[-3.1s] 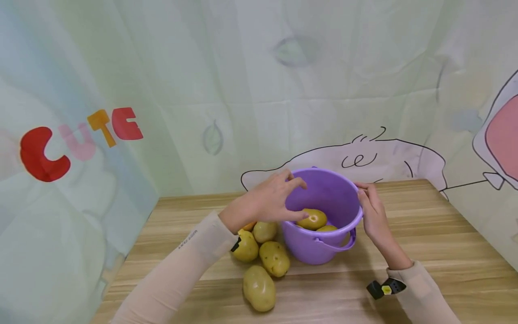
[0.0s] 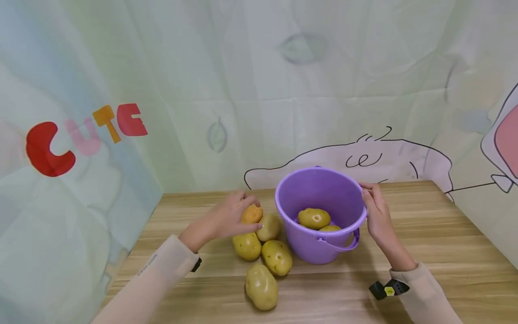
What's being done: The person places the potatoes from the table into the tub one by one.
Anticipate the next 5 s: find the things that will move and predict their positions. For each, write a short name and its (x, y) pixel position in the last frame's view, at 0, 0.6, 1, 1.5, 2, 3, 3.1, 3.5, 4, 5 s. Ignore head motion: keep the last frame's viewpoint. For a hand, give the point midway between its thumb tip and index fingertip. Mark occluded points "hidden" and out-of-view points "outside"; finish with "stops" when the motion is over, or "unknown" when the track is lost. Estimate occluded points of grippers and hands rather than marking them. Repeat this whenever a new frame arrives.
left hand: (251, 216) (247, 228) (246, 231) (245, 236) (247, 239) (248, 241) stops

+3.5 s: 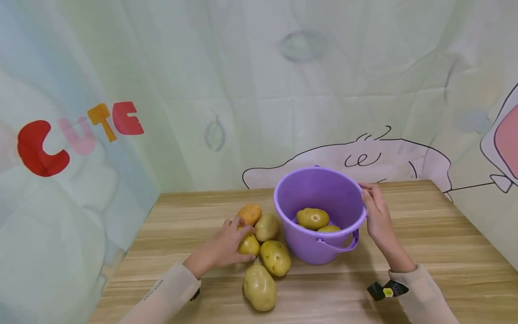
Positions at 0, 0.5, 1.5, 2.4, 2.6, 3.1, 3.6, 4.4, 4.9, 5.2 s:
yellow potato with dark spots: (247, 245) (247, 245) (246, 245) (245, 245) (244, 245) (243, 244) (243, 243) (243, 239) (243, 235) (244, 232)
left hand: (246, 243) (246, 243) (245, 244) (244, 245) (243, 245) (242, 242) (241, 241) (241, 237) (242, 234) (243, 231)

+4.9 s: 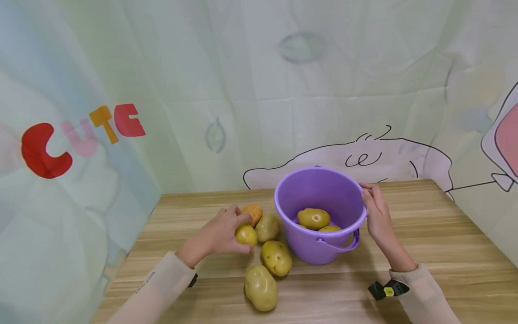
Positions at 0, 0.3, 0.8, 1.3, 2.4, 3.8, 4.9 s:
yellow potato with dark spots: (244, 236) (245, 233) (248, 229) (251, 223) (256, 211) (276, 201) (292, 200)
left hand: (243, 235) (244, 232) (247, 227) (248, 223) (254, 210) (273, 200) (289, 200)

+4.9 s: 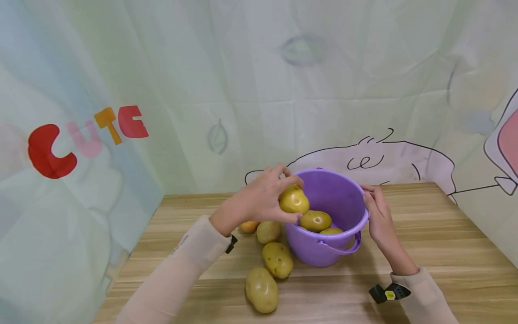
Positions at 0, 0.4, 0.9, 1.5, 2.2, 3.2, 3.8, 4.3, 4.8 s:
yellow potato with dark spots: (294, 202) (296, 203) (301, 204) (303, 206) (306, 208) (315, 222) stops
left hand: (290, 202) (293, 203) (298, 205) (300, 206) (304, 208) (301, 202) (296, 198) (287, 193) (275, 189)

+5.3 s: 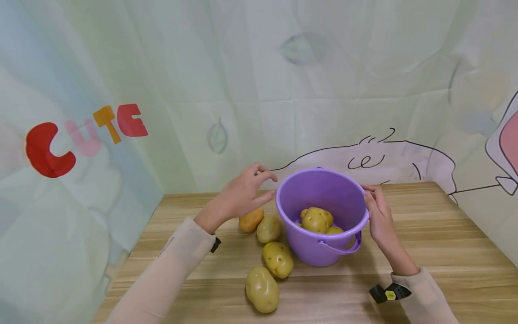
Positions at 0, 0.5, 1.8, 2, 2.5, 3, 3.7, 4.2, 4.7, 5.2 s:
left hand: (266, 188) (259, 188) (252, 202) (251, 204) (250, 208) stops

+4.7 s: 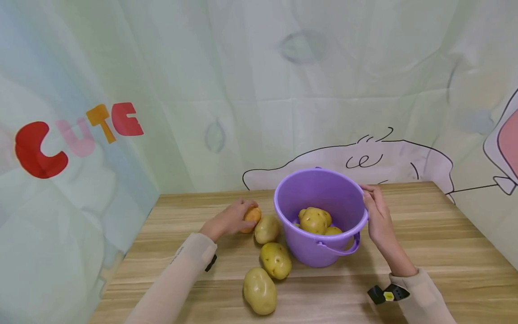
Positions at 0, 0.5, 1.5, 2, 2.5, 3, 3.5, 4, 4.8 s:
small orange potato: (249, 219) (248, 218) (250, 210) (251, 208) (249, 204) (251, 197) (257, 189) (267, 183) (287, 186)
left hand: (247, 214) (245, 212) (247, 206) (247, 205) (246, 201) (247, 194) (254, 186) (263, 181) (284, 183)

